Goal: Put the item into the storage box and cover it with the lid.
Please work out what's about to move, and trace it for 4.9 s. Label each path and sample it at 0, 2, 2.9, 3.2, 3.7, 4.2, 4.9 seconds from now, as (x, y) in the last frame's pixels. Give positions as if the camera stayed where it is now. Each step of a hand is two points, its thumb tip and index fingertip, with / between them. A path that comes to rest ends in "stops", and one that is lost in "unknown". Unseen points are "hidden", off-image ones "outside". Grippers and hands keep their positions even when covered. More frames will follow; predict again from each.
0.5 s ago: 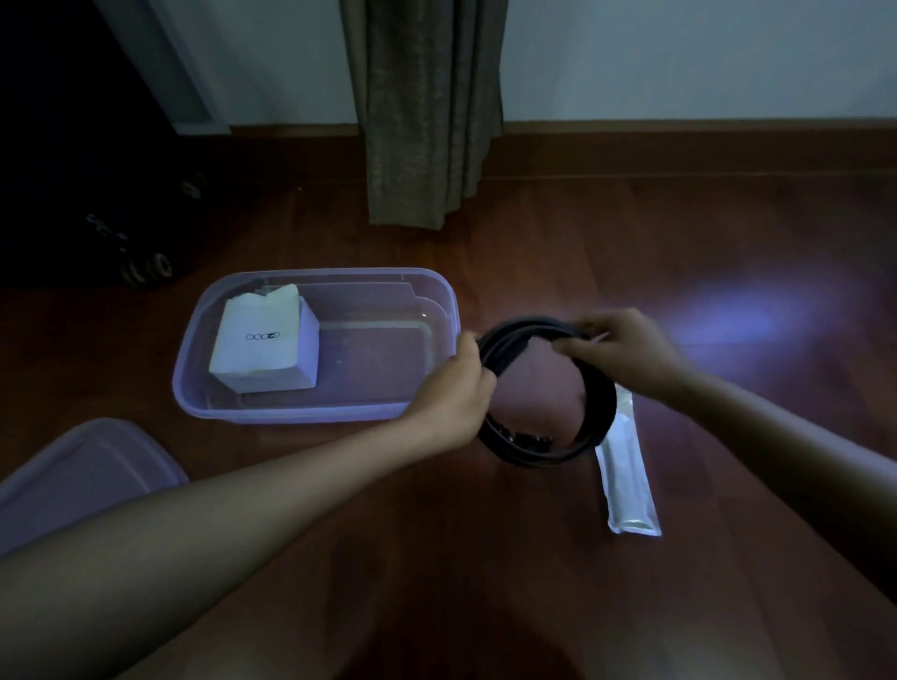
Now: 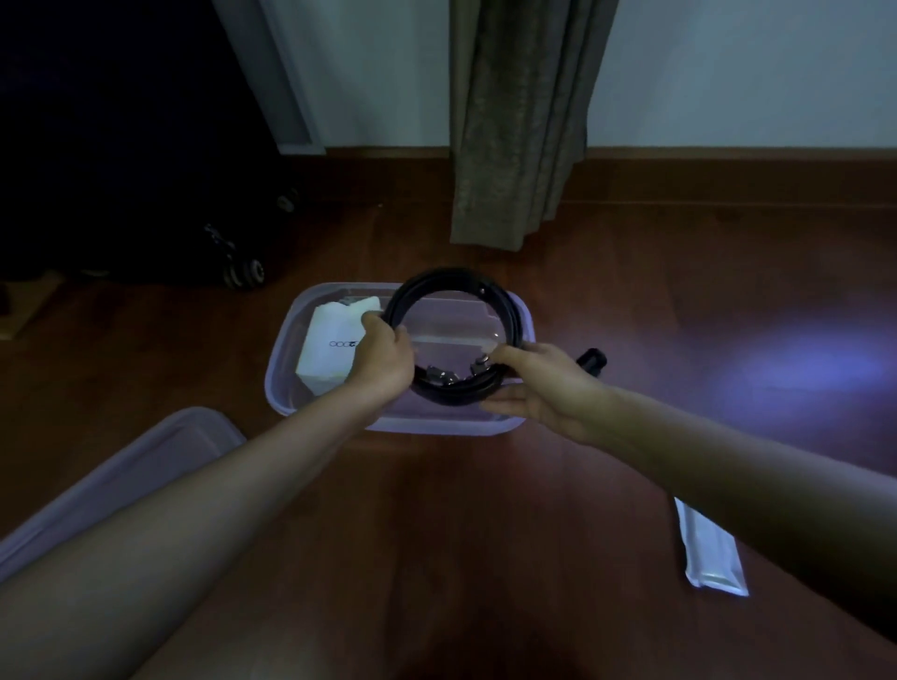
coiled black belt: (451, 336) (434, 366) stops
small black cylindrical object: (590, 363) (590, 363) (567, 380) (522, 363) (443, 334) (441, 346) (438, 361)
long white plastic packet: (708, 540) (708, 540) (717, 488) (673, 438) (598, 378) (542, 348) (496, 365)
left hand: (399, 322)/(392, 318) (382, 356)/(383, 317) (605, 355)/(618, 326) (594, 372)/(609, 351) (454, 351)/(448, 316) (453, 350)/(432, 314) (318, 338)/(286, 302)
right hand: (483, 351)/(477, 352) (455, 376)/(462, 373) (681, 453)/(707, 457) (648, 399)/(652, 415) (603, 369)/(589, 350) (550, 340)/(543, 327) (512, 343)/(515, 332)

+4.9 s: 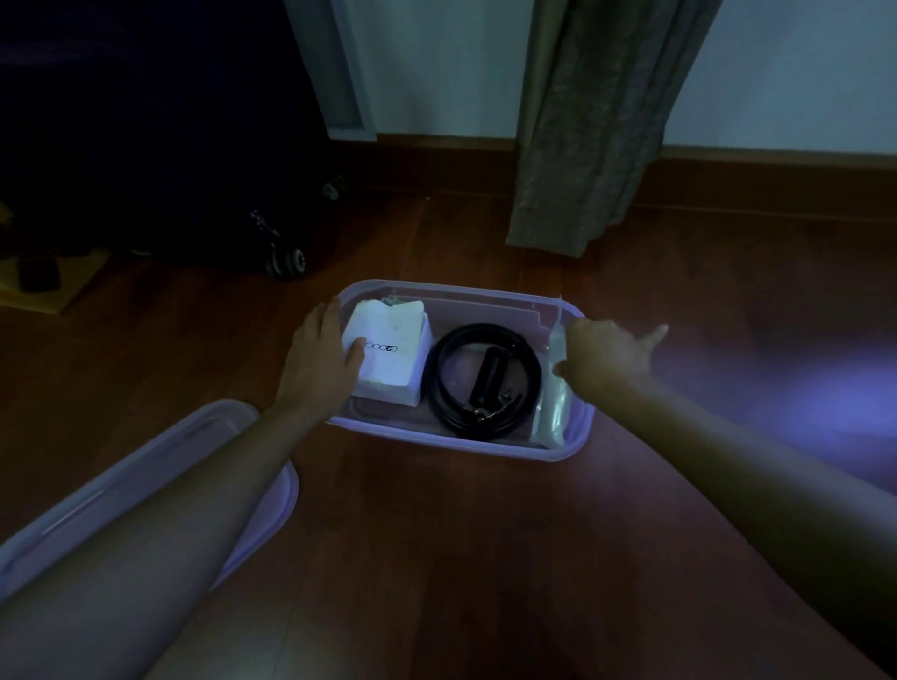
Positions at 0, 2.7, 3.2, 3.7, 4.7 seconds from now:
long white plastic packet: (555, 386) (551, 362) stops
translucent plastic lid: (147, 505) (474, 345) (456, 359) (455, 361) (400, 248)
clear plastic storage box: (455, 372) (455, 372) (455, 372) (455, 376) (401, 258)
left hand: (361, 338)/(331, 297) (347, 319)/(328, 281) (334, 347)/(324, 328) (338, 347)/(317, 319) (346, 325)/(358, 272)
right hand: (570, 360)/(574, 347) (566, 370)/(616, 330) (565, 387)/(587, 352) (542, 397)/(591, 329) (487, 308)/(497, 248)

